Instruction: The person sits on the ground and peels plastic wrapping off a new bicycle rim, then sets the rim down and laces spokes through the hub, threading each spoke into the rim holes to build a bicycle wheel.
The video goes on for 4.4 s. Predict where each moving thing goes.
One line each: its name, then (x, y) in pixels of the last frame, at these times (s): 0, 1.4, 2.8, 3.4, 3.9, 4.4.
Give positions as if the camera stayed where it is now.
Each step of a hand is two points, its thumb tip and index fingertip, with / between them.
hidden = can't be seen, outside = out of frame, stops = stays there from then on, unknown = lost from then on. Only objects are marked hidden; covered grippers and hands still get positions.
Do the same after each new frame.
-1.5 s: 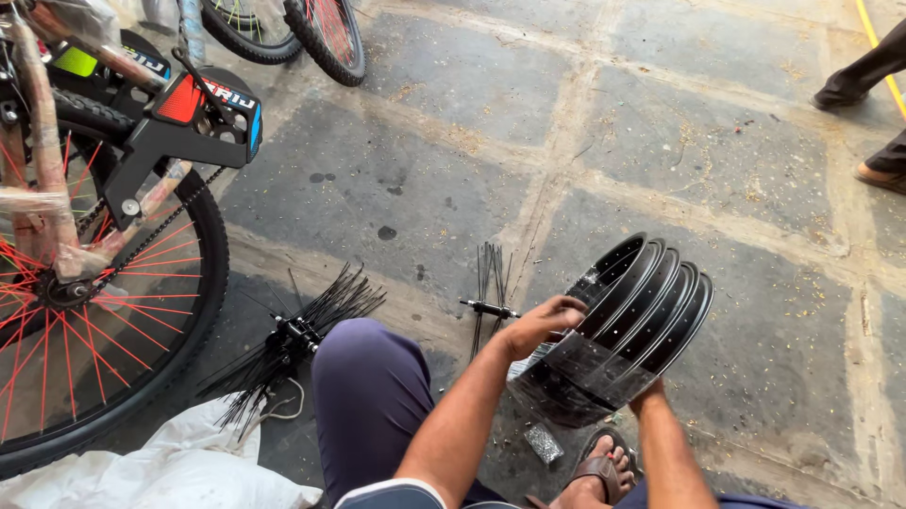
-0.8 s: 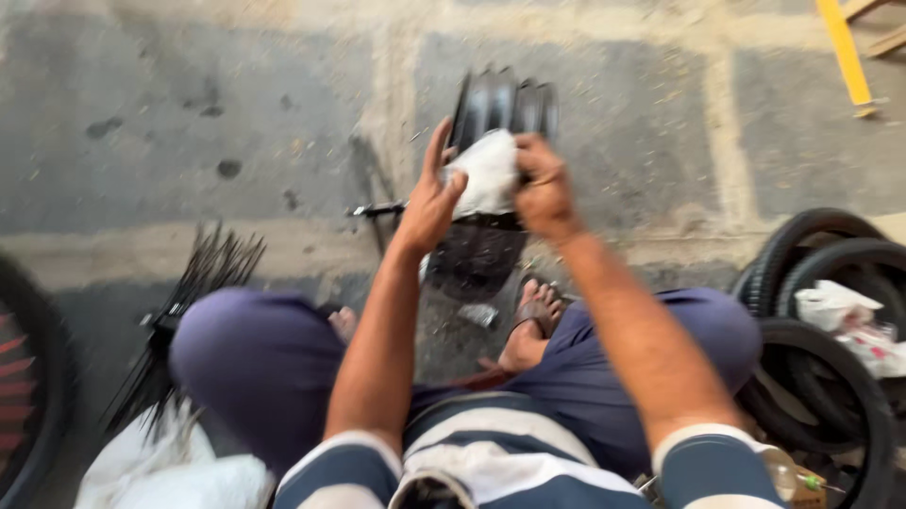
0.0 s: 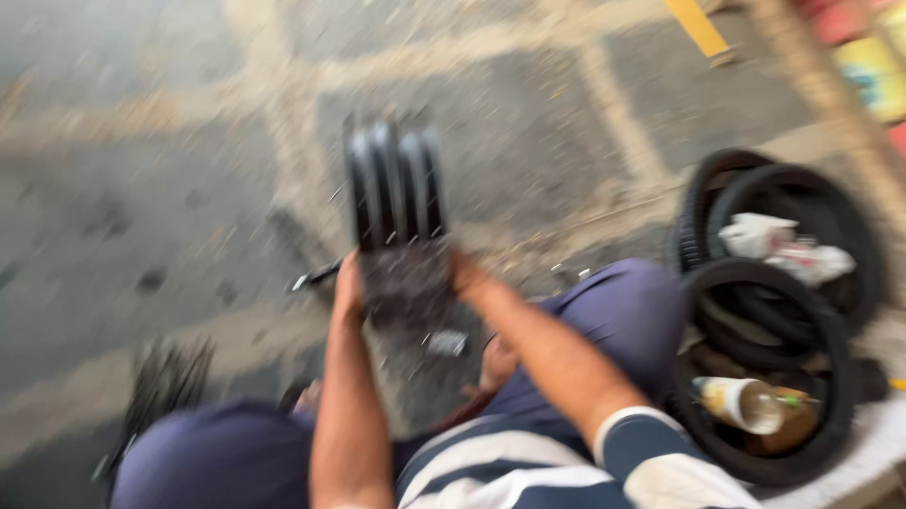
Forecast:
bundle of black bicycle rims: (399, 219) (402, 268) (380, 245) (393, 264) (377, 294) (400, 259)
wad of clear plastic wrap: (406, 286) (407, 333) (293, 267) (404, 311) (357, 313) (348, 272)
left hand: (358, 239)/(376, 230) (390, 309)/(378, 279) (275, 265)/(277, 253) (382, 278)/(391, 272) (346, 322)/(333, 278) (314, 264)/(325, 262)
right hand: (404, 250)/(390, 254) (408, 293)/(396, 294) (409, 265)/(406, 255) (421, 283)/(417, 264) (366, 331)/(357, 294) (418, 261)/(414, 243)

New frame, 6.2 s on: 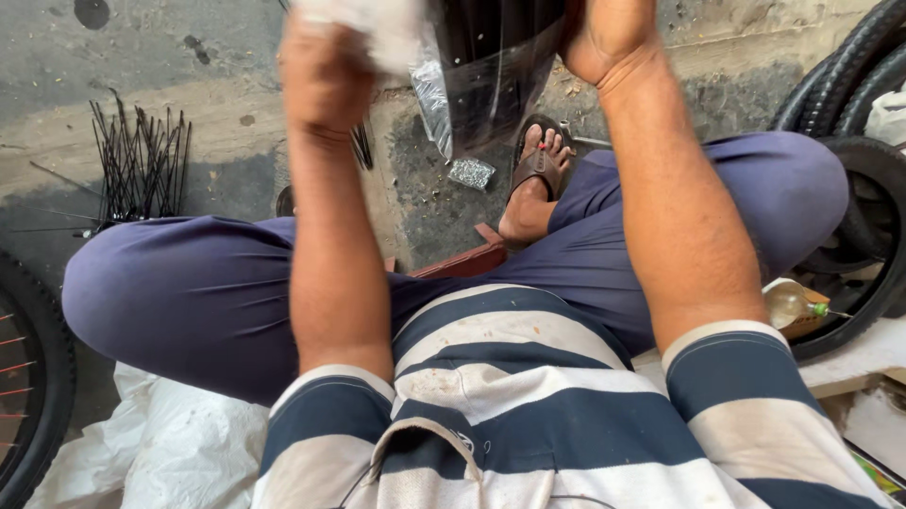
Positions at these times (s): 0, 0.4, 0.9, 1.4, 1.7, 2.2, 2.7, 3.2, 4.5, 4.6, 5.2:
bundle of black bicycle rims: hidden (479, 18) (472, 14) outside outside (465, 72) (479, 64) (440, 76) (429, 107) (428, 103) (426, 112)
wad of clear plastic wrap: (375, 28) (488, 110) (493, 158) (436, 22) outside outside (428, 36) (424, 42) (493, 144) (489, 142) (467, 103)
left hand: (342, 8)/outside outside (397, 4)/outside (461, 61)/outside (420, 1)/outside (395, 1)/outside (447, 53)/(417, 19) (402, 34)/outside (380, 82)/(365, 21) (403, 73)/outside (437, 56)/(419, 44)

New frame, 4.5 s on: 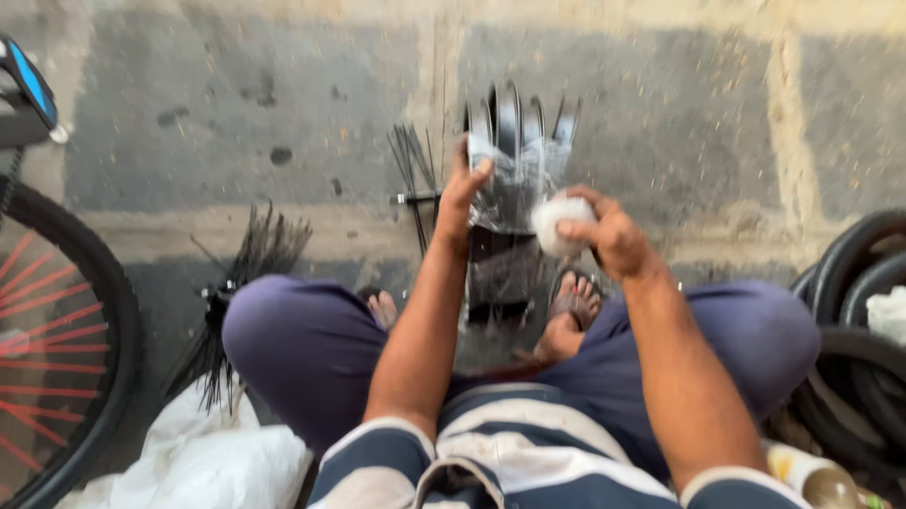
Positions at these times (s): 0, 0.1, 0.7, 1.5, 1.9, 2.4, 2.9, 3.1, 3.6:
bundle of black bicycle rims: (512, 198) (514, 193) (516, 190) (543, 162) (535, 173) (523, 172) (543, 182) (541, 164) (569, 141)
wad of clear plastic wrap: (562, 225) (559, 223) (546, 192) (571, 170) (614, 185) (589, 195) (553, 248) (533, 236) (564, 240)
left hand: (484, 171)/(477, 140) (502, 167)/(463, 118) (533, 152)/(521, 145) (540, 165)/(533, 152) (459, 129)/(481, 138) (515, 153)/(533, 153) (541, 167)/(539, 177) (486, 127)/(521, 137) (580, 175)/(550, 96)
right hand: (566, 224)/(557, 201) (561, 226)/(557, 201) (543, 192)/(545, 170) (553, 170)/(582, 138) (604, 165)/(613, 162) (578, 187)/(580, 184) (572, 186)/(546, 191) (571, 183)/(562, 178) (567, 246)/(564, 229)

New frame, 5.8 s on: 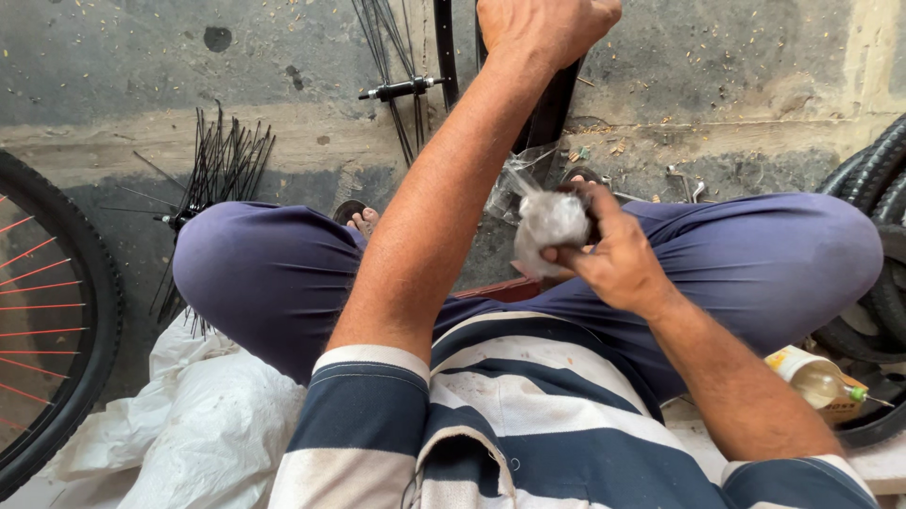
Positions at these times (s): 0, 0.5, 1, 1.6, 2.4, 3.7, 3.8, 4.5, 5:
bundle of black bicycle rims: (521, 78) (567, 39) (570, 38) (558, 9) (558, 9) (552, 27) (550, 31) (546, 9) (514, 14)
wad of clear plastic wrap: (549, 229) (558, 138) (502, 95) (607, 123) (555, 101) (448, 55) (467, 65) (564, 130) (654, 117)
left hand: outside (566, 163)/(538, 50) (479, 68)/(509, 60) (507, 37)/(526, 20) (544, 109)/(546, 71) (437, 60)/(435, 34) (457, 67)/(470, 56) (577, 34)/(579, 22) (549, 9)/(600, 19)
right hand: (547, 256)/(567, 189) (538, 154)/(584, 123) (595, 92)/(583, 88) (619, 123)/(628, 102) (637, 68)/(581, 66) (561, 61)/outside (562, 58)/outside (575, 42)/(573, 30) (603, 120)/(683, 110)

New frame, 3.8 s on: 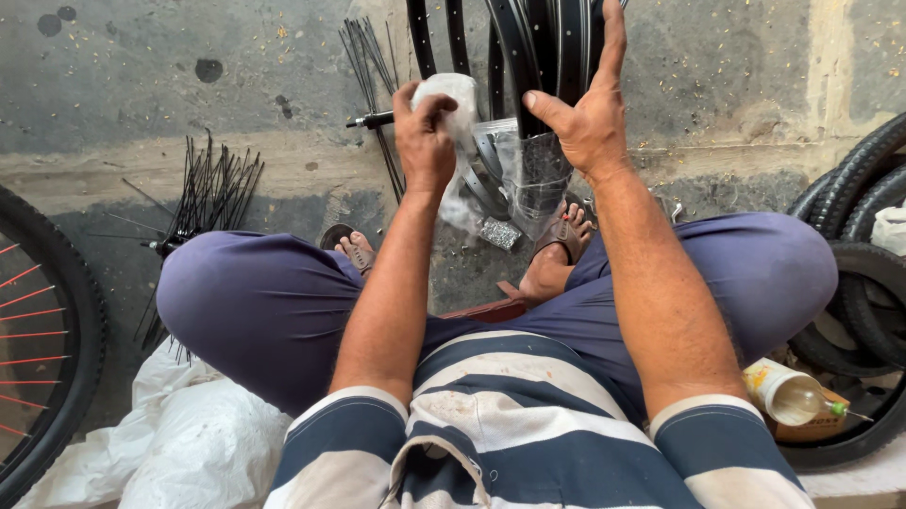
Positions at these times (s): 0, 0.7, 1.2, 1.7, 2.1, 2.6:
bundle of black bicycle rims: (521, 78) (517, 58) (487, 63) (443, 59) stops
wad of clear plastic wrap: (447, 105) (539, 164) (619, 154) (648, 303) (885, 417) (811, 390)
left hand: (438, 106)/(450, 97) (547, 78)/(549, 66) (517, 62)/(566, 67) (487, 43)/(523, 48) (485, 38)/(497, 38) (480, 39)/(503, 46)
right hand: (533, 102)/(613, 11) (543, 88)/(543, 75) (573, 157)/(646, 147) (648, 307)/(669, 298) (771, 404)/(796, 380) (789, 380)/(877, 311)

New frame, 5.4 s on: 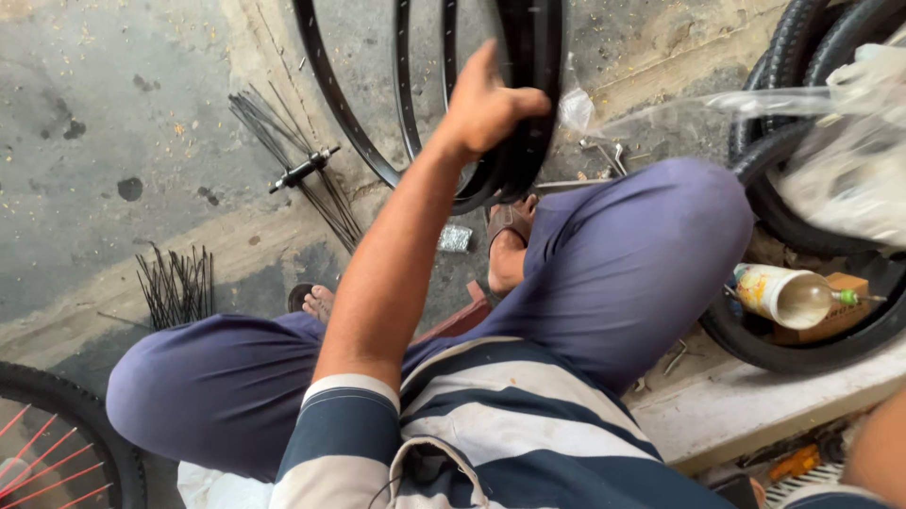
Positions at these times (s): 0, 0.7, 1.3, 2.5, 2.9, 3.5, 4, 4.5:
bundle of black bicycle rims: (446, 85) outside (654, 33) (570, 22) (570, 22) (570, 22) hidden hidden
wad of clear plastic wrap: (856, 156) (792, 167) (781, 151) outside (577, 19) (336, 154) (232, 78) hidden
left hand: (546, 100)/(511, 36) (675, 115)/(698, 48) (578, 142)/(576, 140) (699, 138)/(697, 11) (469, 88)/(487, 96) (301, 144)/(312, 110) (207, 26)/(197, 2) (135, 223)/(89, 203)
right hand: (837, 250)/(905, 233) (786, 169)/(828, 169) (793, 134)/(822, 154) (860, 174)/outside unknown

